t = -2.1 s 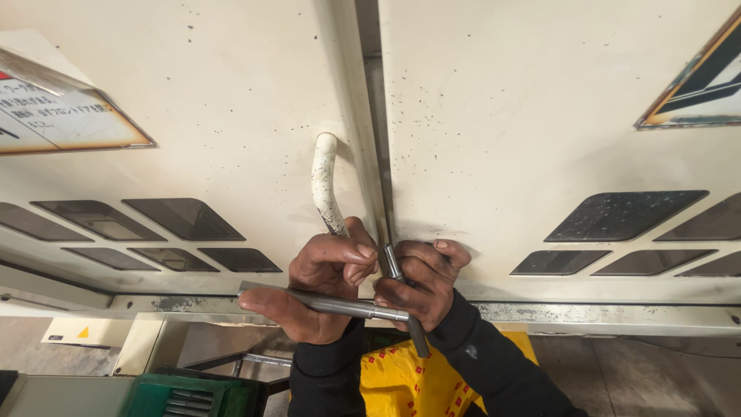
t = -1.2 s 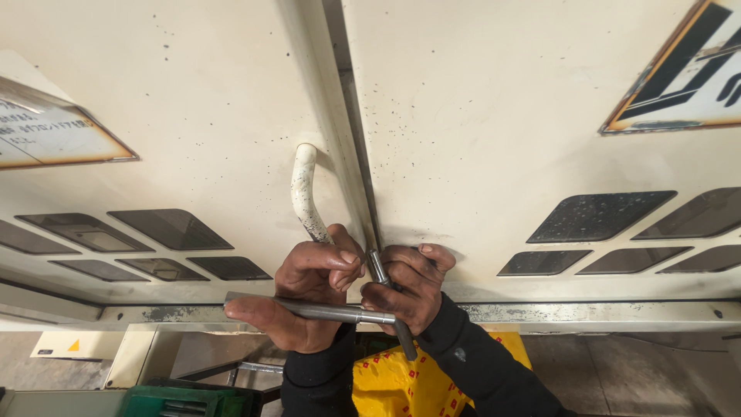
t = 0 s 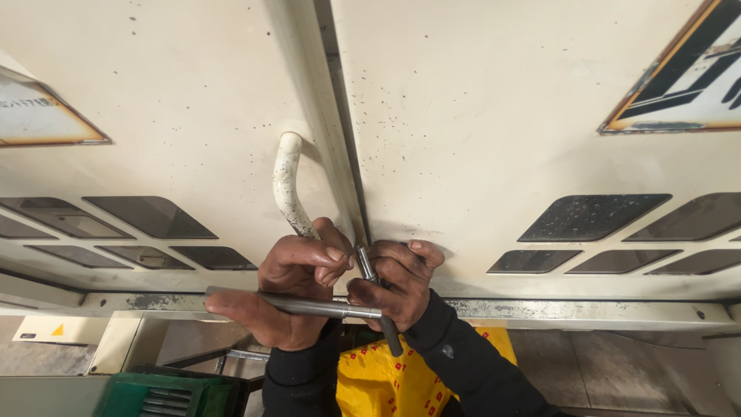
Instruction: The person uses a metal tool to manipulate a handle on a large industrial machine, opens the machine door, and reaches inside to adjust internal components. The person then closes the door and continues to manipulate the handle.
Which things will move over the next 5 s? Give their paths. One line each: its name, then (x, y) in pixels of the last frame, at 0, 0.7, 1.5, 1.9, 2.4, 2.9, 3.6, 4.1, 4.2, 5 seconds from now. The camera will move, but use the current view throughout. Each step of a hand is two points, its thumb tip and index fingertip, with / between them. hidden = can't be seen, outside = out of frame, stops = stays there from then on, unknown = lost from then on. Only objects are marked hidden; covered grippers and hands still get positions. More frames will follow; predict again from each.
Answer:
stepped steel shaft: (295, 305) (315, 304) (315, 305) (313, 306) (311, 307) (314, 310) (317, 307) stops
stepped steel shaft: (379, 301) (390, 310) (395, 309) (393, 308) (396, 307) (387, 315) (396, 311) stops
cream sliding machine door with windows: (548, 153) (569, 143) (566, 142) (562, 139) (568, 136) (564, 140) (572, 136) stops
left hand: (201, 309)/(334, 268) (243, 309)/(366, 262) (241, 313)/(375, 263) (234, 314)/(374, 258) (235, 318)/(370, 260) (238, 320)/(373, 267) (242, 311)/(372, 267) stops
right hand: (350, 292)/(356, 295) (361, 296)/(365, 285) (364, 230)/(380, 266) (376, 222)/(396, 266) (372, 218)/(389, 258) (327, 278)/(339, 259) (370, 302)/(377, 287) (371, 301)/(374, 283) (369, 299)/(374, 281) (371, 307)/(374, 282)

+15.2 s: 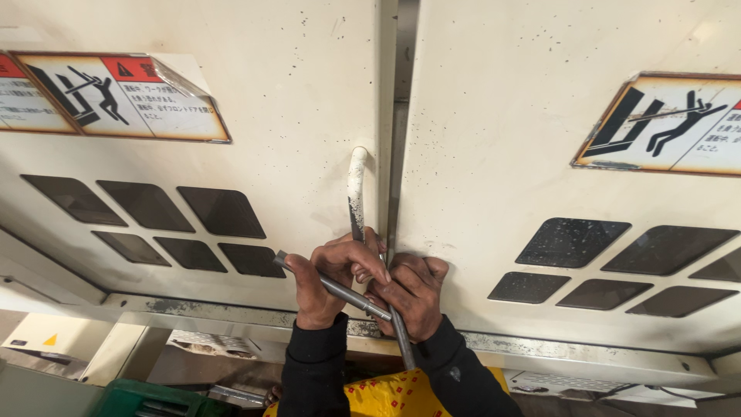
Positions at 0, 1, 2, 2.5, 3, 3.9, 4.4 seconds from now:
stepped steel shaft: (396, 315) (398, 313) (418, 310) stops
cream sliding machine door with windows: (534, 178) (542, 182) (567, 176) stops
left hand: (280, 263)/(375, 278) (284, 259)/(374, 275) (307, 304)/(382, 270) (296, 296)/(381, 270) stops
right hand: (364, 293)/(371, 282) (369, 297)/(377, 287) (384, 304)/(392, 282) (389, 293)/(395, 283) stops

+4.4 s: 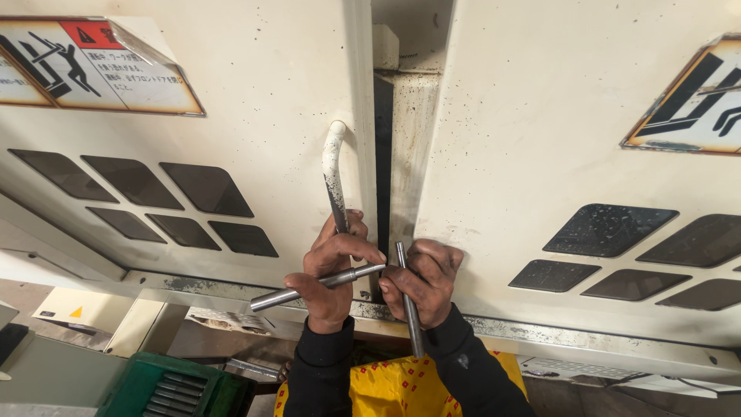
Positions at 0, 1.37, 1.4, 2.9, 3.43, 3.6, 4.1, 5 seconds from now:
stepped steel shaft: (318, 286) (310, 280) (310, 279) (312, 290) (334, 282) (333, 283) (321, 295) (321, 297)
stepped steel shaft: (409, 300) (405, 297) (404, 297) (395, 319) (393, 319) (390, 317) (400, 315) (402, 313)
cream sliding machine door with long handle: (222, 126) (217, 122) (216, 122) (212, 131) (241, 138) (238, 140) (217, 133) (219, 131)
cream sliding machine door with windows: (578, 159) (563, 153) (562, 153) (539, 184) (543, 188) (537, 190) (562, 186) (577, 176)
left hand: (277, 284)/(372, 260) (288, 260)/(360, 247) (288, 260)/(360, 247) (295, 276)/(357, 271) (325, 269)/(360, 265) (346, 258)/(358, 265) (323, 279)/(370, 263) (300, 295)/(376, 255)
right hand: (378, 280)/(389, 272) (374, 282)/(384, 276) (375, 283)/(384, 276) (362, 299)/(372, 293) (360, 300)/(372, 297) (359, 304)/(370, 298) (366, 299)/(375, 293) (371, 297)/(380, 288)

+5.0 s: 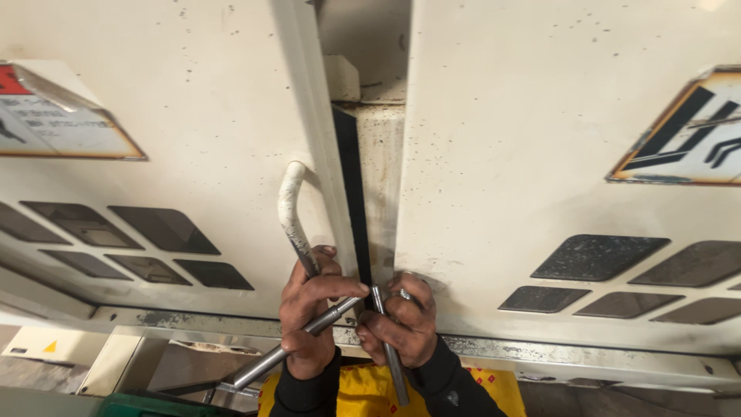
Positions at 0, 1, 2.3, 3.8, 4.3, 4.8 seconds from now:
stepped steel shaft: (296, 341) (288, 335) (284, 329) stops
left hand: (271, 345)/(357, 286) (228, 350)/(334, 306) (218, 341)/(330, 315) (237, 324)/(336, 304) (243, 323)/(341, 303) (246, 325)/(342, 300)

